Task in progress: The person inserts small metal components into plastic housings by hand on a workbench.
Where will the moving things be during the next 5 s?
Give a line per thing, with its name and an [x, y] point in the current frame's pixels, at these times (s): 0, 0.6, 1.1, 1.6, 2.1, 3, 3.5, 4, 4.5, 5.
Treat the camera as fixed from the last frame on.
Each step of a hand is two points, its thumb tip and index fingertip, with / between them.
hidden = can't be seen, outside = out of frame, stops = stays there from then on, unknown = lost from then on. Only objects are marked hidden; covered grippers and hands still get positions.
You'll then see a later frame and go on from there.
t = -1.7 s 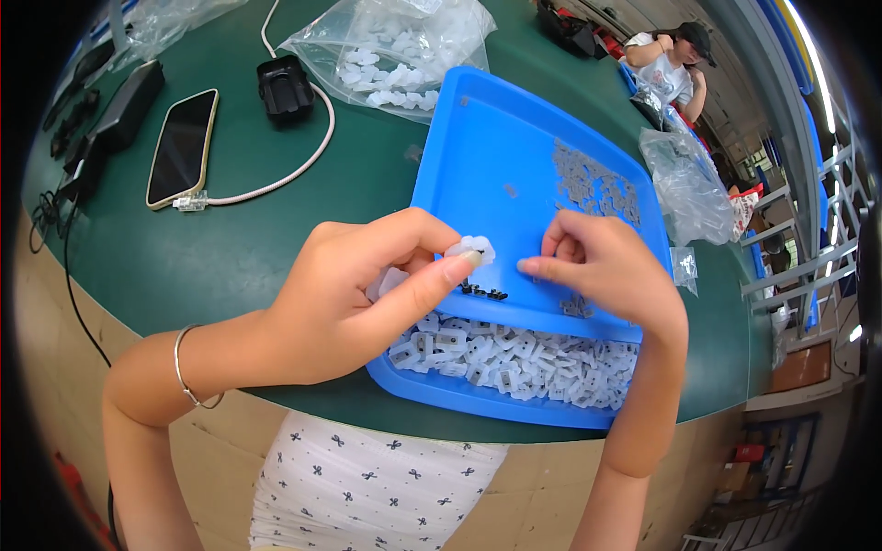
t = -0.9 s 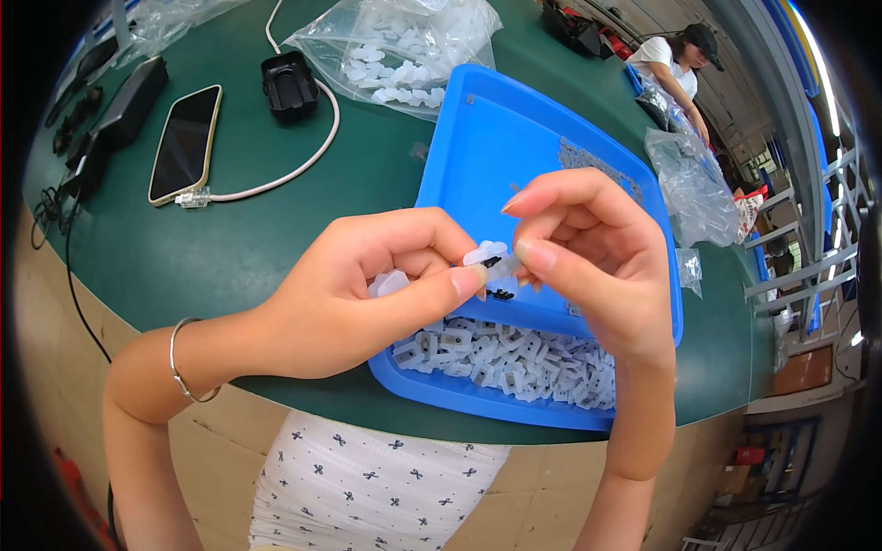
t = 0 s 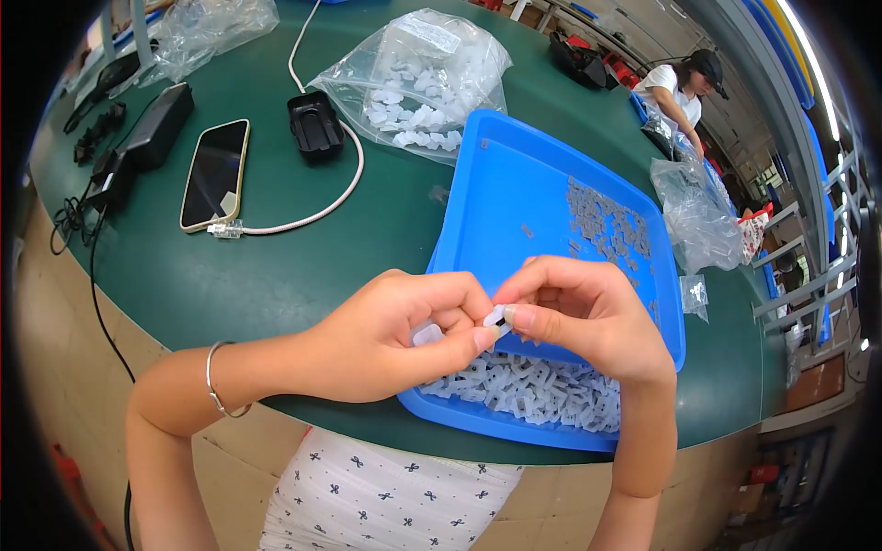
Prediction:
white plastic housing: [498, 320] [493, 289] [506, 325] [517, 309] [519, 309] hidden hidden hidden hidden hidden
white plastic housing: hidden hidden hidden hidden hidden [407, 207] [441, 222] [482, 276] [495, 278] [494, 281]
bunch of white plastic housings: [427, 333] [423, 322] hidden hidden hidden [389, 272] [400, 278] [408, 287] stops
left hand: [483, 343]/[479, 339] [481, 316]/[477, 321] [484, 350]/[486, 348] [494, 321]/[490, 347] [488, 321]/[494, 348] [410, 194]/[448, 197] [424, 180]/[462, 225] [482, 266]/[487, 286] [485, 276]/[498, 280] [483, 287]/[503, 277]
right hand: [513, 314]/[504, 308] [509, 293]/[511, 290] [515, 327]/[532, 327] [541, 314]/[515, 287] [544, 307]/[530, 289] [474, 331]/[479, 319] [500, 329]/[492, 319] [524, 284]/[508, 275] [543, 258]/[525, 253] [532, 270]/[534, 264]

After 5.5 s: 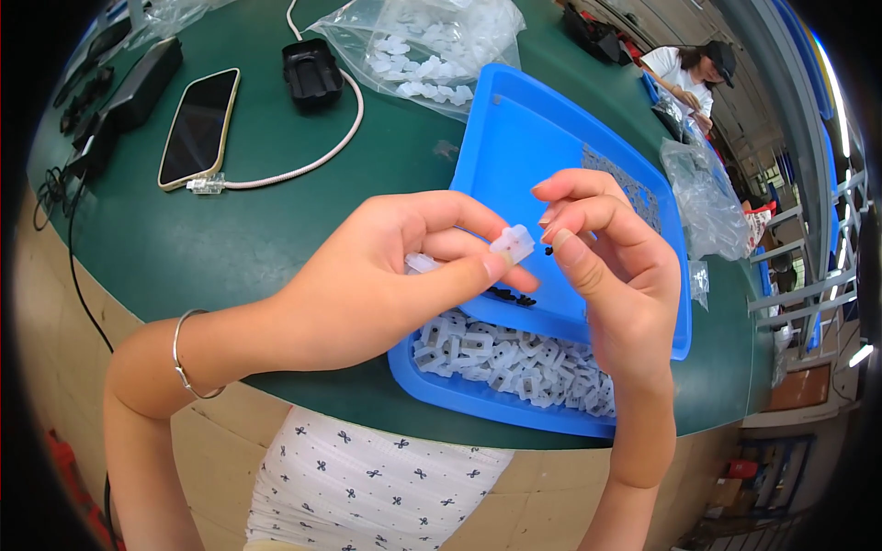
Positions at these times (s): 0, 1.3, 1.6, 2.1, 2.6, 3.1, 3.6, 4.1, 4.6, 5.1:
white plastic housing: [513, 245] [529, 275] [500, 224] [506, 248] [507, 255] [512, 247] [508, 244] [506, 242] [514, 274] [525, 290]
bunch of white plastic housings: [420, 263] [439, 300] [408, 247] [421, 255] [427, 260] [427, 260] [424, 258] [424, 259] [427, 276] [426, 278]
small black metal component: [549, 251] hidden hidden hidden hidden [513, 248] [510, 246] [509, 245] [516, 278] hidden
left hand: [506, 266]/[513, 251] [505, 324]/[508, 283] [497, 238]/[496, 234] [512, 258]/[504, 260] [524, 266]/[501, 279] [512, 264]/[511, 255] [509, 259]/[507, 252] [509, 263]/[504, 252] [505, 294]/[499, 295] [494, 332]/[506, 315]
right hand: [557, 243]/[550, 232] [522, 265]/[537, 263] [619, 173]/[603, 171] [600, 206]/[607, 207] [605, 202]/[612, 205] [598, 202]/[593, 187] [582, 225]/[582, 208] [550, 252]/[530, 220] [527, 268]/[505, 204] [502, 322]/[469, 269]

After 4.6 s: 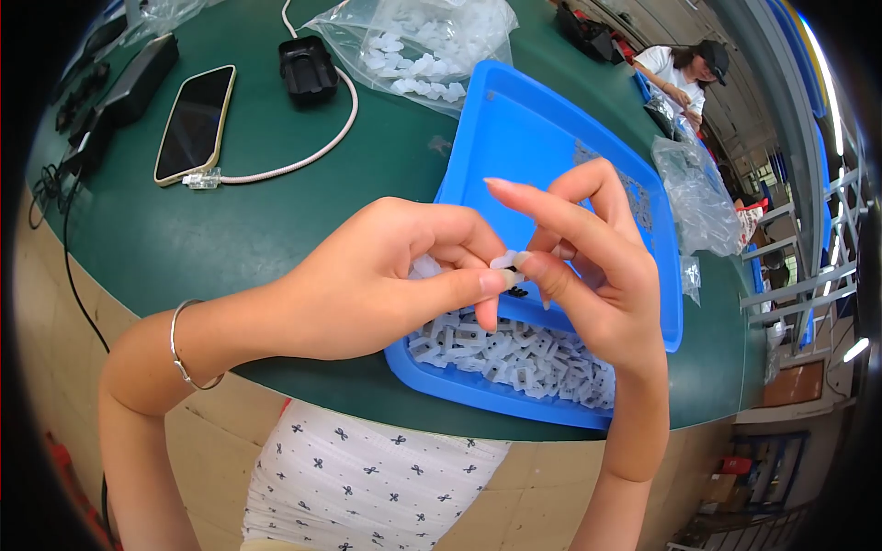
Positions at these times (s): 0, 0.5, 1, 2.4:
white plastic housing: [510, 264] [521, 279] [535, 297] hidden
bunch of white plastic housings: [425, 267] [425, 268] [425, 269] [288, 269]
left hand: [501, 284]/[495, 285] [492, 320]/[503, 305] [510, 302]/[508, 310] [282, 238]/[307, 246]
right hand: [522, 259]/[501, 196] [499, 311]/[467, 258] [569, 300]/[527, 281] [538, 286]/[511, 254]

